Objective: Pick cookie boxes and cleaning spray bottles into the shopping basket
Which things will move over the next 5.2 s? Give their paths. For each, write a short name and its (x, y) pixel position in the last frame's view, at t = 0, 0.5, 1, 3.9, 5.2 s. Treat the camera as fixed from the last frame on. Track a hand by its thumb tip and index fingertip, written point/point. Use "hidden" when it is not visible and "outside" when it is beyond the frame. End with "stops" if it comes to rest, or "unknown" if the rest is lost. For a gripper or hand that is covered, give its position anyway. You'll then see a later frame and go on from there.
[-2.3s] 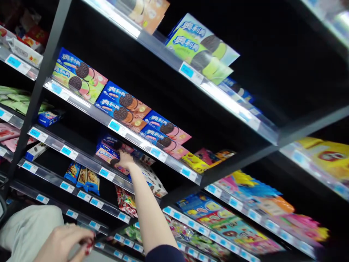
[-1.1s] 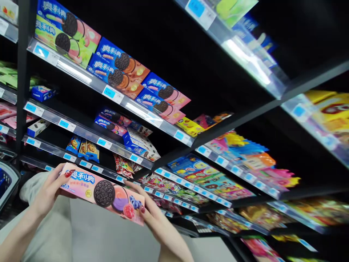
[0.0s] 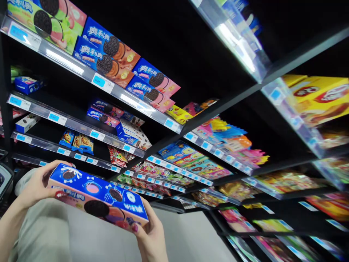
pink raspberry-blueberry Oreo box: (98, 198) (97, 186) (88, 201) (29, 186) (27, 212)
left hand: (64, 190)/(69, 167) (72, 165)/(78, 163) (81, 167)/(94, 171) outside outside/(14, 212)
right hand: (131, 220)/(129, 193) (118, 197)/(127, 189) (72, 199)/(110, 192) (64, 167)/(53, 168) (69, 173)/(58, 166)

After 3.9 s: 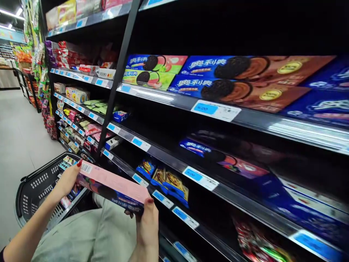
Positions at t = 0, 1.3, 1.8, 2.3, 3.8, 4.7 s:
pink raspberry-blueberry Oreo box: (113, 189) (110, 209) (102, 190) (101, 180) (118, 192) (116, 219)
left hand: (82, 161)/(83, 176) (87, 195)/(100, 203) (96, 178)/(96, 173) (98, 183)/(90, 175) (92, 183)/(93, 167) (106, 205)/(110, 186)
right hand: (146, 192)/(132, 188) (151, 202)/(139, 188) (132, 192)/(121, 176) unknown

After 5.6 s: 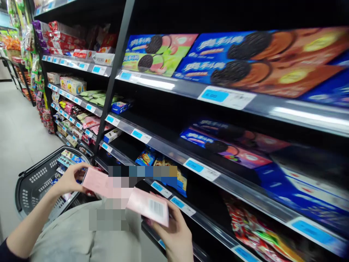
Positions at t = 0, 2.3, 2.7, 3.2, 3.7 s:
purple and blue Oreo box: (222, 148) (166, 156) (161, 206) (189, 243) (177, 226)
left hand: (90, 192)/(93, 171) (111, 170)/(109, 145) (127, 192)/(129, 170) (135, 189)/(152, 190) (182, 229)/(176, 215)
right hand: (144, 213)/(153, 196) (178, 167)/(181, 151) (209, 250)/(228, 223) outside (258, 245)/(239, 221)

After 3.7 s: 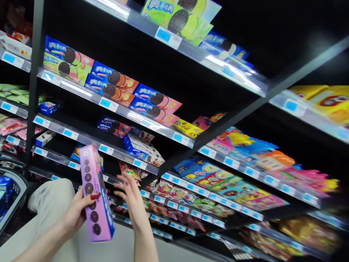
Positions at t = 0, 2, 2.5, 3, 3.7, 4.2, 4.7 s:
purple and blue Oreo box: (97, 192) (90, 187) (92, 203) (96, 206) (82, 196) (87, 187) (92, 186)
left hand: (97, 193)/(95, 186) (71, 174)/(68, 162) unknown
right hand: (123, 180)/(119, 171) (114, 202)/(124, 188) (76, 208)/(114, 197) (79, 210)/(120, 200) (79, 212)/(94, 196) (100, 200)/(107, 194) (121, 194)/(117, 188)

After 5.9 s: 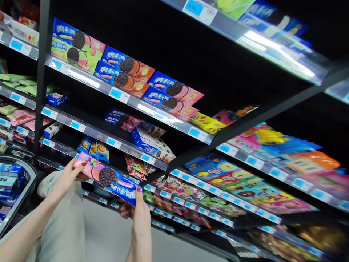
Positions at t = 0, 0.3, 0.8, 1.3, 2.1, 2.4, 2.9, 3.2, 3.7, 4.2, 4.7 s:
purple and blue Oreo box: (108, 179) (107, 178) (109, 196) (105, 203) (107, 192) (108, 192) (105, 209) (108, 212) (106, 190) (111, 199) (103, 185)
left hand: (88, 162)/(85, 164) (88, 162)/(86, 163) (75, 188)/(81, 162) (82, 184)/(87, 165) (75, 183)/(80, 161) (77, 190)/(82, 165) (107, 234)/(107, 196) (113, 236)/(110, 199) (74, 189)/(76, 163) (70, 185)/(72, 162) (73, 170)/(67, 169)
right hand: (137, 186)/(124, 200) (135, 187)/(123, 200) (130, 218)/(137, 193) (113, 225)/(134, 204) (129, 206)/(137, 190) (127, 207)/(136, 190) unknown

